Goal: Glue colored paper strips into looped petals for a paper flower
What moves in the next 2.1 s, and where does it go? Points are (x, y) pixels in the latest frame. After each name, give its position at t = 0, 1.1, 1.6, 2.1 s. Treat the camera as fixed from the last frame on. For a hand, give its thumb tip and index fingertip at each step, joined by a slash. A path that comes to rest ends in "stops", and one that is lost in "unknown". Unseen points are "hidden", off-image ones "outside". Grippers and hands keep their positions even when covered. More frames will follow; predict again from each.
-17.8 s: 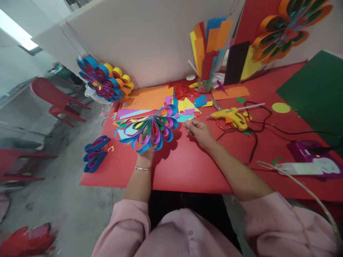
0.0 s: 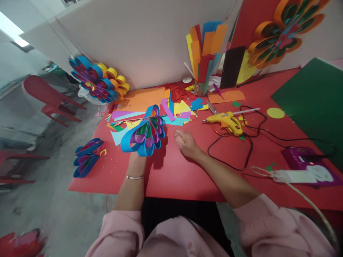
right hand: (175, 135)/(179, 141) (161, 144)/(156, 138) (143, 214)/(144, 217) (143, 210)/(147, 207)

